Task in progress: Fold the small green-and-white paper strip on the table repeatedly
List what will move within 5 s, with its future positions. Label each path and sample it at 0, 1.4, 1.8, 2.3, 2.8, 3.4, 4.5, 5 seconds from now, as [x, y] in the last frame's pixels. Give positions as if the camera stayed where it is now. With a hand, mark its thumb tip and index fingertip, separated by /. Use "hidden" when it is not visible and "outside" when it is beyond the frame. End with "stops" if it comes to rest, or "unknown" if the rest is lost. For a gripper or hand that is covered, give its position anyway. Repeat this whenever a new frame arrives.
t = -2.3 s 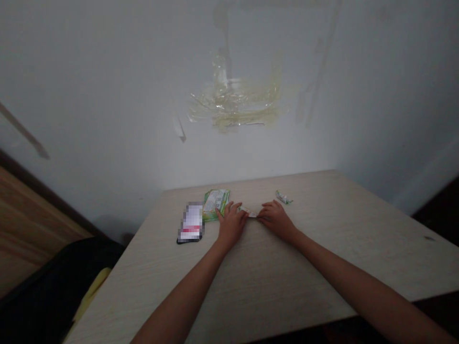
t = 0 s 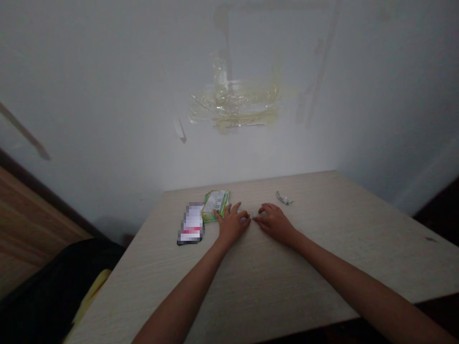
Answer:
right hand: [259, 222]/[253, 220] [261, 219]/[256, 217] [261, 220]/[255, 218] [259, 221]/[255, 222] [258, 222]/[254, 223] [261, 220]/[256, 219] [262, 218]/[256, 212] [264, 216]/[258, 212]

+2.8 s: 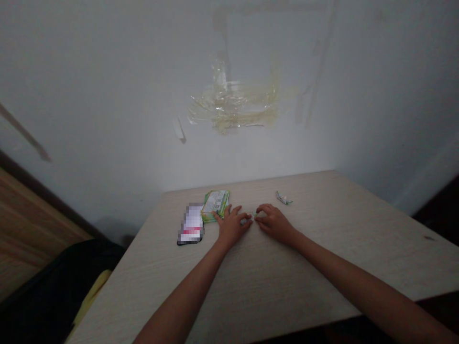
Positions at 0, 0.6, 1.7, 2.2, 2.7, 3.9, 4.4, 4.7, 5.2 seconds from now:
right hand: [258, 222]/[254, 223] [261, 220]/[256, 219] [262, 218]/[255, 212] [264, 216]/[258, 212] [266, 217]/[256, 215] [267, 218]/[256, 216] [266, 215]/[261, 211] stops

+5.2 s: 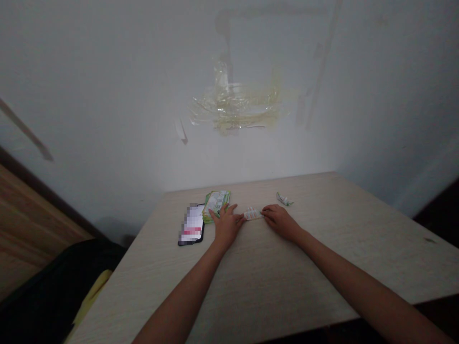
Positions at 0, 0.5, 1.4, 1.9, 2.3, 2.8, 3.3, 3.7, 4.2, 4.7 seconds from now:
left hand: [245, 218]/[245, 217] [245, 219]/[244, 219] [246, 222]/[244, 220] [245, 217]/[244, 220] [245, 215]/[243, 217] [244, 215]/[243, 216] [245, 218]/[253, 215] [250, 224]/[255, 220] stops

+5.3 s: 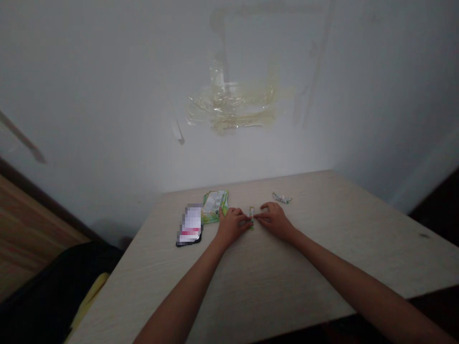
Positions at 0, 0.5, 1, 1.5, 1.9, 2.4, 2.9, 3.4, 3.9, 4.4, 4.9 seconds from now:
right hand: [259, 218]/[254, 217] [258, 220]/[253, 218] [258, 218]/[255, 217] [258, 220]/[254, 217] [257, 221]/[254, 219] [258, 220]/[254, 218] [259, 219]/[253, 217] [257, 218]/[253, 216] [257, 213]/[255, 210] [259, 211]/[255, 207] [258, 212]/[254, 206]

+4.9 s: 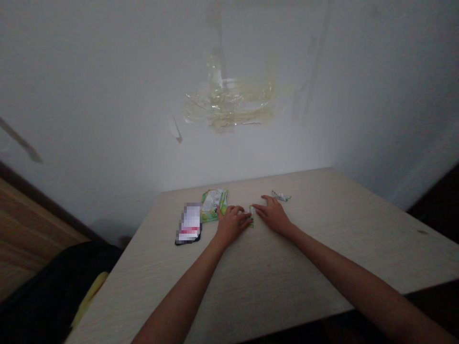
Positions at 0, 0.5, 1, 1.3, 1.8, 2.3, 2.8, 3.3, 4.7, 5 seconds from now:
right hand: [257, 210]/[253, 204] [257, 216]/[253, 216] [258, 220]/[254, 222] [259, 223]/[254, 225] [259, 226]/[255, 228] [259, 223]/[255, 224] [259, 226]/[255, 228] [258, 221]/[254, 221] [254, 209]/[252, 206] [256, 209]/[252, 206]

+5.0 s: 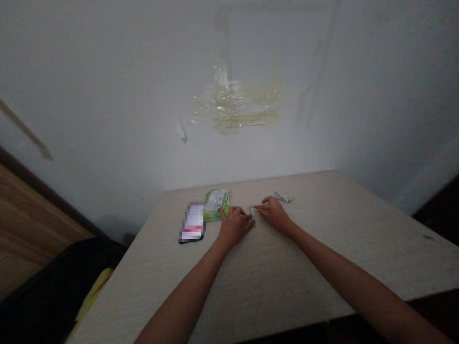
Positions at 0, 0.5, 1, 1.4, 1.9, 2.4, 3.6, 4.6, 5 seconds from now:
left hand: [253, 224]/[253, 217] [251, 221]/[251, 214] [251, 220]/[249, 213] [250, 219]/[249, 213] [250, 219]/[249, 213] [249, 219]/[249, 213] [248, 220]/[245, 212] [250, 219]/[248, 210] [250, 218]/[249, 210]
right hand: [258, 209]/[255, 206] [257, 214]/[252, 213] [257, 217]/[253, 218] [258, 221]/[253, 222] [259, 226]/[254, 228] [259, 228]/[255, 230] [258, 217]/[253, 214] [256, 215]/[255, 214] [256, 213]/[257, 215]

